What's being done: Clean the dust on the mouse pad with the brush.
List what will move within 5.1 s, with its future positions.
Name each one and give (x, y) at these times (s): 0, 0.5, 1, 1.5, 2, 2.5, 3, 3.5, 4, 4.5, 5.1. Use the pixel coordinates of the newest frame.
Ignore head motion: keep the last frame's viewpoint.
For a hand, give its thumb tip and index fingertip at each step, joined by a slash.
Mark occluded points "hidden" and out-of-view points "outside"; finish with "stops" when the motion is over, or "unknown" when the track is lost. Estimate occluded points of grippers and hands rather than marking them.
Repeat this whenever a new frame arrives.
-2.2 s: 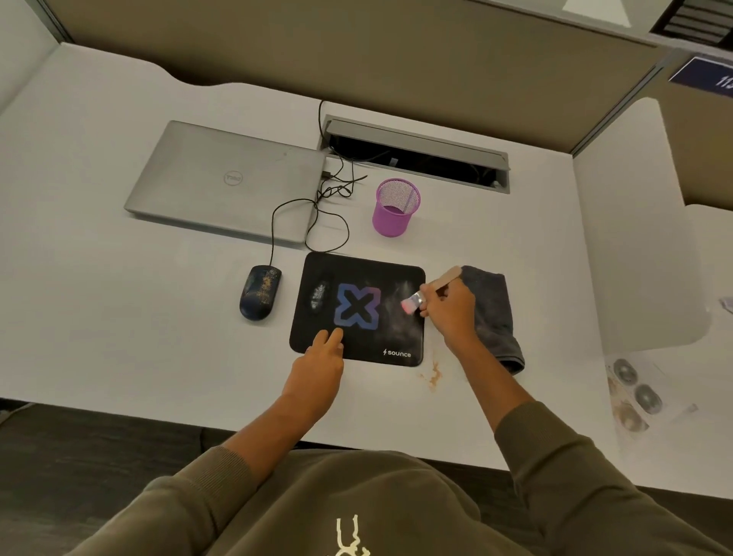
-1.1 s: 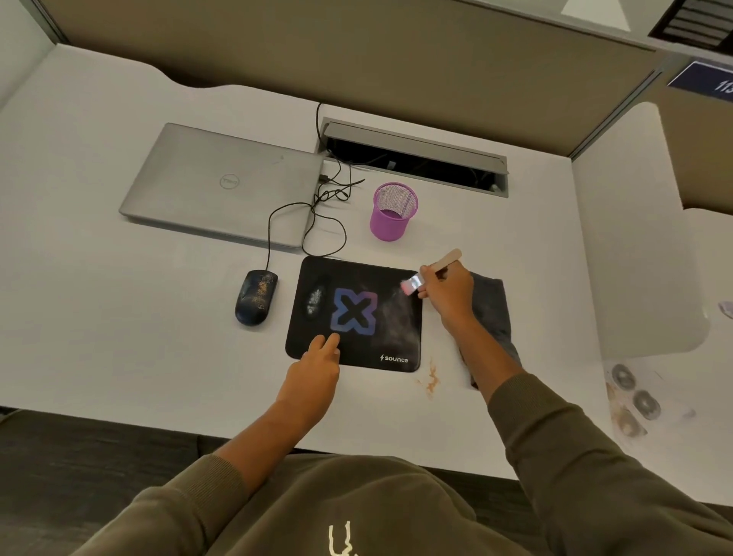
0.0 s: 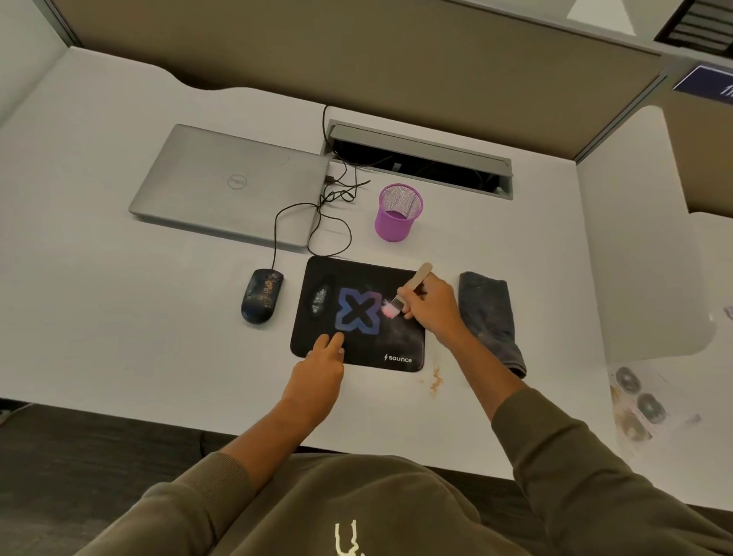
small wooden brush with pink bristles: (408, 290) (414, 294) (430, 295) (444, 303) (436, 318) (435, 316) (403, 296) (408, 309) (423, 323) (411, 329) (437, 348)
right hand: (405, 285)/(409, 288) (410, 291)/(414, 293) (423, 292)/(427, 297) (437, 300)/(441, 307) (433, 315)/(439, 321) (432, 313)/(437, 321) (396, 296)/(402, 294) (401, 314)/(405, 310) (414, 327)/(417, 325) (404, 335)/(405, 333) (428, 354)/(429, 353)

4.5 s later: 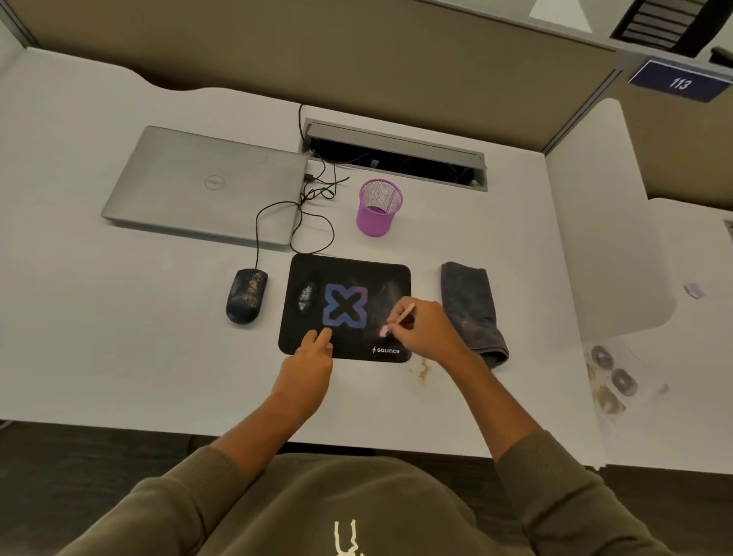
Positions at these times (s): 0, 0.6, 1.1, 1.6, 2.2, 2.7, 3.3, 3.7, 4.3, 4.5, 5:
small wooden brush with pink bristles: (397, 320) (424, 337) (421, 340) (431, 334) (419, 277) (410, 264) (404, 264) (391, 281) (420, 263) (410, 265) (411, 262)
right hand: (391, 326)/(392, 324) (416, 343)/(416, 342) (414, 347)/(412, 345) (422, 343)/(420, 340) (413, 276)/(417, 273) (406, 265)/(410, 258) (403, 265)/(406, 260) (392, 283)/(393, 275) (416, 264)/(418, 264) (408, 266)/(411, 260) (408, 263)/(412, 259)

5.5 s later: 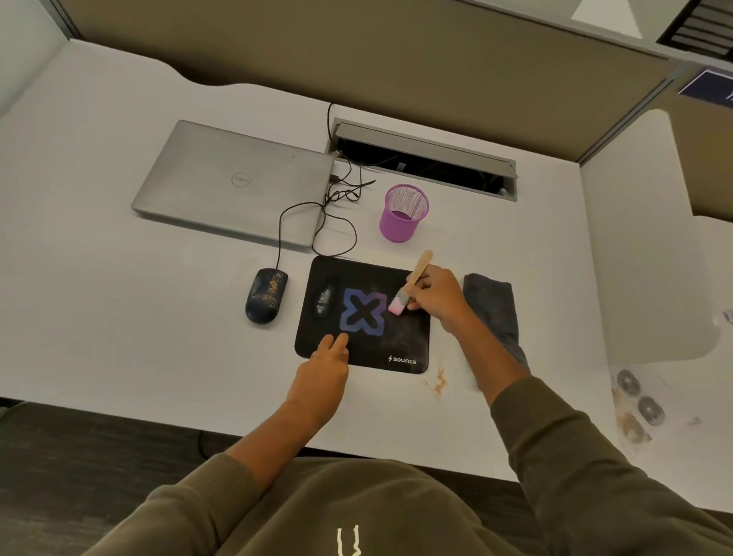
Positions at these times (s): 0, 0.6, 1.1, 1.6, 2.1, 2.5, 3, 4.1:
small wooden brush with pink bristles: (411, 282) (402, 290) (383, 276) (402, 295) (402, 324) (437, 285) (439, 332) (433, 363)
left hand: (345, 363)/(344, 336) (344, 363)/(343, 344) (340, 366)/(343, 346) (343, 363)/(343, 338) (344, 372)/(345, 342) (348, 378)/(348, 346) (354, 380)/(349, 347) (358, 383)/(350, 355)
right hand: (413, 284)/(414, 276) (395, 295)/(402, 289) (380, 282)/(381, 281) (398, 301)/(397, 299) (399, 330)/(395, 327) (432, 291)/(432, 290) (431, 340)/(431, 339) (431, 370)/(425, 366)

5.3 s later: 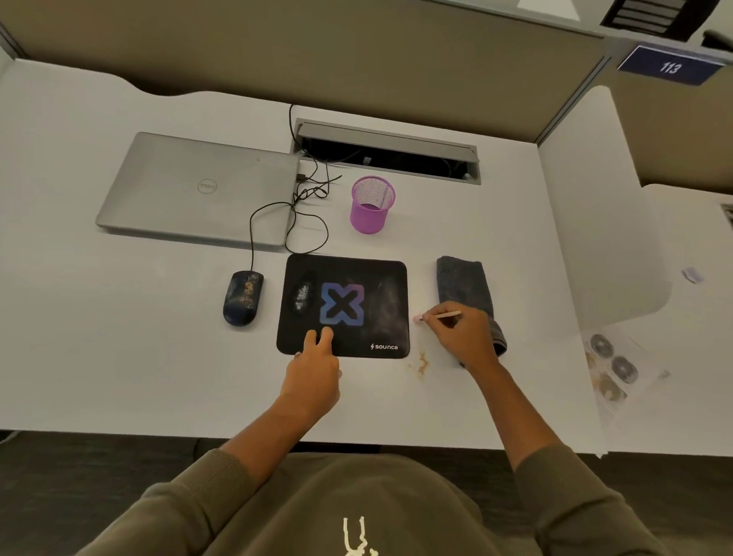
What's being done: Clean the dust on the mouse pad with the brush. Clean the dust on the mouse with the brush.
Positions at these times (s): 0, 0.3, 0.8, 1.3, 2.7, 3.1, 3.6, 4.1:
small wooden brush with pink bristles: (439, 316) (447, 359) (426, 360) (441, 370) (468, 367) (401, 333) (277, 253) (254, 268)
left hand: (343, 373)/(333, 354) (343, 372)/(333, 350) (344, 373)/(332, 346) (345, 373)/(332, 349) (354, 368)/(336, 361) (300, 332)/(291, 336) (222, 317)/(211, 315) (228, 318)/(221, 315)
right hand: (428, 315)/(431, 316) (434, 358)/(438, 357) (416, 360)/(414, 358) (433, 370)/(428, 365) (456, 368)/(460, 365) (391, 328)/(392, 328) (270, 257)/(268, 255) (248, 271)/(246, 272)

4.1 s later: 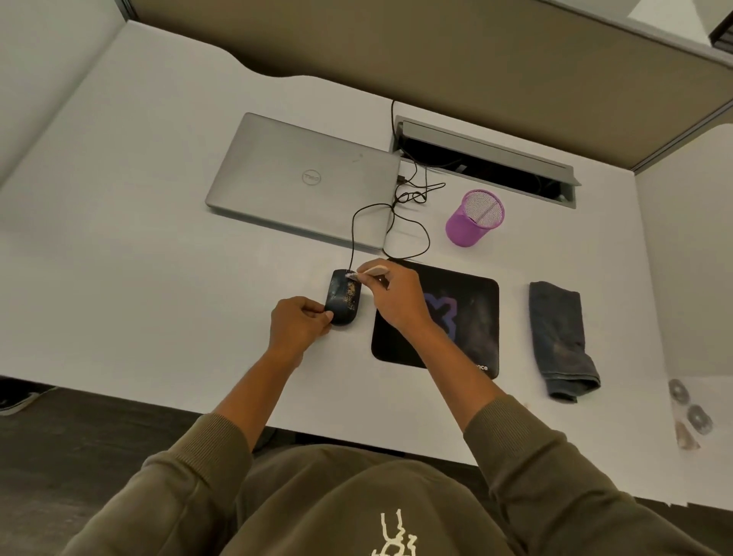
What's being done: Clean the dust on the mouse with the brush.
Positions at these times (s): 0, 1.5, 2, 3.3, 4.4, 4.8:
small wooden brush with pink bristles: (368, 273) (374, 313) (378, 316) (357, 339) (370, 342) (347, 355)
left hand: (331, 318)/(323, 314) (337, 309)/(324, 308) (336, 309)/(323, 308) (322, 299)/(312, 295) (318, 312)/(309, 313) (317, 313)/(307, 314)
right hand: (361, 276)/(359, 276) (370, 317)/(367, 306) (373, 315)/(370, 309) (354, 340)/(349, 326) (363, 345)/(361, 333) (351, 359)/(337, 343)

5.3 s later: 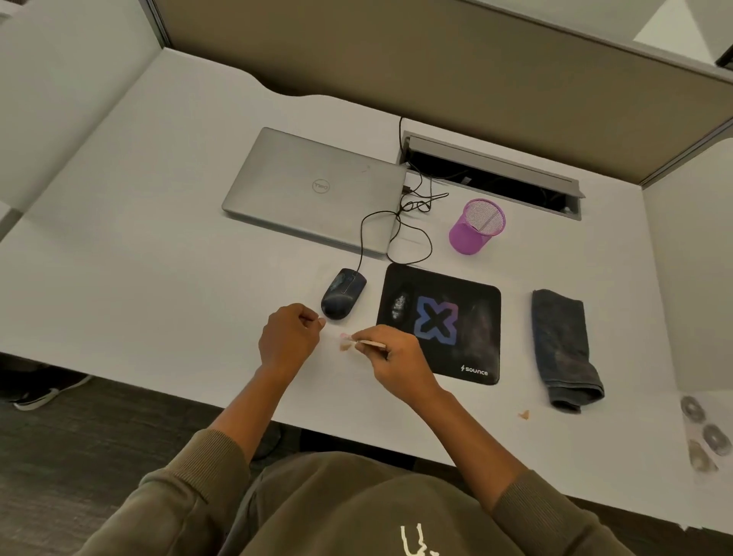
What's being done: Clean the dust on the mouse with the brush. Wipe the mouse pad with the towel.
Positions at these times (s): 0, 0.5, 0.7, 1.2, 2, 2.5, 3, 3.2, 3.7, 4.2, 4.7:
small wooden brush with pink bristles: (363, 343) (366, 297) (353, 335) (361, 325) (348, 324) (351, 326) (464, 287) (506, 276) (510, 270) (517, 268) (517, 268)
left hand: (321, 318)/(314, 318) (328, 312)/(318, 305) (327, 312)/(319, 305) (321, 311)/(320, 304) (314, 311)/(315, 306) (316, 305)/(316, 305) (418, 288)/(416, 285) (469, 297)/(467, 285) (494, 308)/(493, 281) (515, 310)/(511, 284) (563, 347)/(545, 302)
right hand: (360, 342)/(356, 332) (364, 301)/(357, 288) (353, 337)/(348, 325) (362, 326)/(358, 315) (347, 328)/(338, 311) (350, 329)/(346, 320) (464, 285)/(473, 284) (500, 278)/(509, 274) (514, 266)/(515, 265) (542, 257)/(543, 253) (583, 310)/(584, 312)

